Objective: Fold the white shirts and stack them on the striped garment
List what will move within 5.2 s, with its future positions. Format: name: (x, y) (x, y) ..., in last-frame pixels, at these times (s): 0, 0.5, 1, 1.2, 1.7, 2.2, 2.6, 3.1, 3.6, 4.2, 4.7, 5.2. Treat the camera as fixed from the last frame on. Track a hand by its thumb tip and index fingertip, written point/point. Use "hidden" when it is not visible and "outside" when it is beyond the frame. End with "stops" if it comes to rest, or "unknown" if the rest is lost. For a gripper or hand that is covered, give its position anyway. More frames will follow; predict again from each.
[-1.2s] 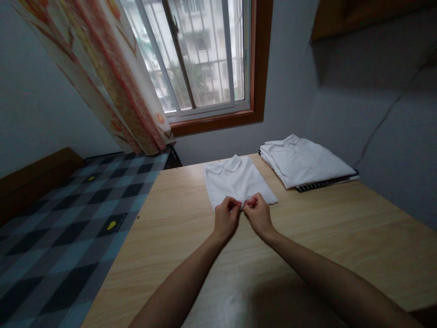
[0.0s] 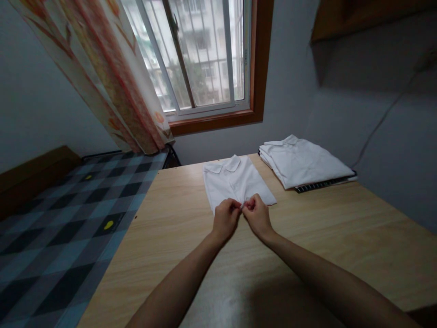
left hand: (238, 209)/(240, 208) (237, 207)/(239, 207) (237, 208)/(240, 207) (236, 208)/(240, 208) (237, 207)/(239, 207) (238, 206)/(238, 207) (238, 207)/(237, 206) (242, 208)/(235, 211) (241, 207)/(243, 209) (237, 208)/(239, 205) (234, 201)/(230, 201) (222, 202)/(213, 195)
right hand: (244, 206)/(249, 206) (245, 206)/(251, 206) (243, 206)/(248, 207) (243, 205)/(249, 207) (242, 204)/(252, 206) (241, 203)/(247, 204) (240, 206)/(240, 208) (242, 207)/(240, 209) (244, 203)/(242, 206) (243, 205)/(240, 208) (248, 199)/(246, 202) (253, 194)/(256, 189)

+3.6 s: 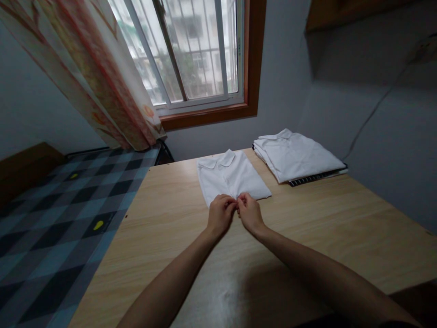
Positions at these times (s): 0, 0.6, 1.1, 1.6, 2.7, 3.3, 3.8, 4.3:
white collared shirt: (231, 176) (230, 176) (230, 175) (227, 178) (244, 223) stops
left hand: (234, 202)/(237, 205) (231, 203)/(233, 201) (228, 196)/(224, 197) (216, 198)/(207, 191) (201, 165)/(202, 168) (226, 191)/(226, 189) (229, 189)/(230, 193) (231, 188)/(231, 192)
right hand: (238, 199)/(236, 202) (236, 200)/(234, 204) (242, 194)/(240, 197) (247, 189)/(249, 184) (255, 141)/(259, 138) (231, 188)/(231, 187) (233, 190)/(233, 191) (234, 188)/(235, 190)

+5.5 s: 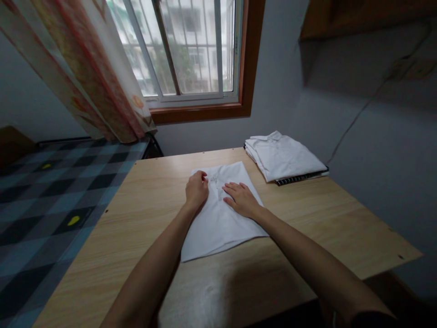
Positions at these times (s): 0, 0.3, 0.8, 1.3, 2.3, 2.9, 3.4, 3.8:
white collared shirt: (220, 211) (220, 203) (220, 203) (220, 203) (221, 203) (221, 203) (223, 203) (222, 184)
left hand: (206, 180)/(208, 177) (217, 196)/(217, 193) (217, 198)/(214, 193) (211, 195)/(214, 193) (218, 195)/(219, 197) (219, 196)/(218, 198) (189, 179)/(183, 179) (194, 161)/(197, 162)
right hand: (225, 199)/(222, 189) (223, 193)/(220, 189) (221, 196)/(220, 196) (220, 194)/(220, 195) (222, 192)/(221, 196) (221, 193)/(221, 195) (248, 175)/(250, 173) (242, 154)/(241, 147)

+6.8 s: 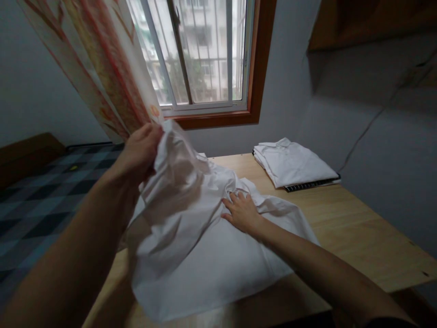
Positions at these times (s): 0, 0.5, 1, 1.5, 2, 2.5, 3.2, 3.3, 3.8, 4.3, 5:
white collared shirt: (208, 232) (223, 232) (207, 224) (179, 201) (169, 184) (168, 181) (166, 184) stops
white collared shirt: (294, 162) (294, 162) (294, 162) (294, 162) (294, 162) (292, 162) (250, 204) (251, 206) (244, 217) stops
left hand: (161, 129)/(168, 138) (220, 236)/(221, 208) (193, 197)/(193, 194) (202, 229)/(199, 205) (167, 198)/(175, 192) (160, 191)/(165, 191) (239, 208)/(236, 193) (238, 210)/(236, 197) (233, 198)/(227, 200) (231, 190)/(234, 191) (237, 188)/(235, 189)
right hand: (221, 216)/(222, 201) (269, 189)/(267, 188) (220, 212)/(215, 192) (207, 204)/(201, 199) (280, 172)/(291, 163) (299, 171)/(297, 168) (261, 195)/(260, 192) (255, 189)/(254, 183) (237, 188)/(239, 183) (240, 185)/(239, 188) (239, 184)/(236, 185)

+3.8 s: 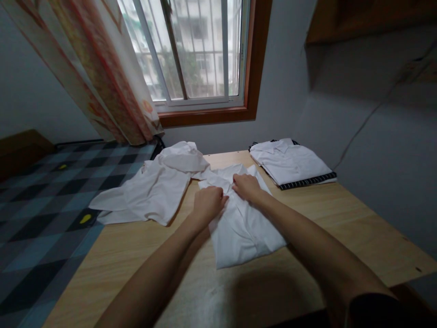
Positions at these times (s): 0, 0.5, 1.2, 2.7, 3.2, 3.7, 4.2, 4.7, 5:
left hand: (229, 197)/(223, 199) (227, 189)/(230, 189) (233, 186)/(231, 188) (231, 185)/(228, 188) (231, 185)/(230, 187) (231, 186)/(232, 185) (233, 189)/(232, 181) (230, 186)/(231, 188) (230, 187)/(231, 189)

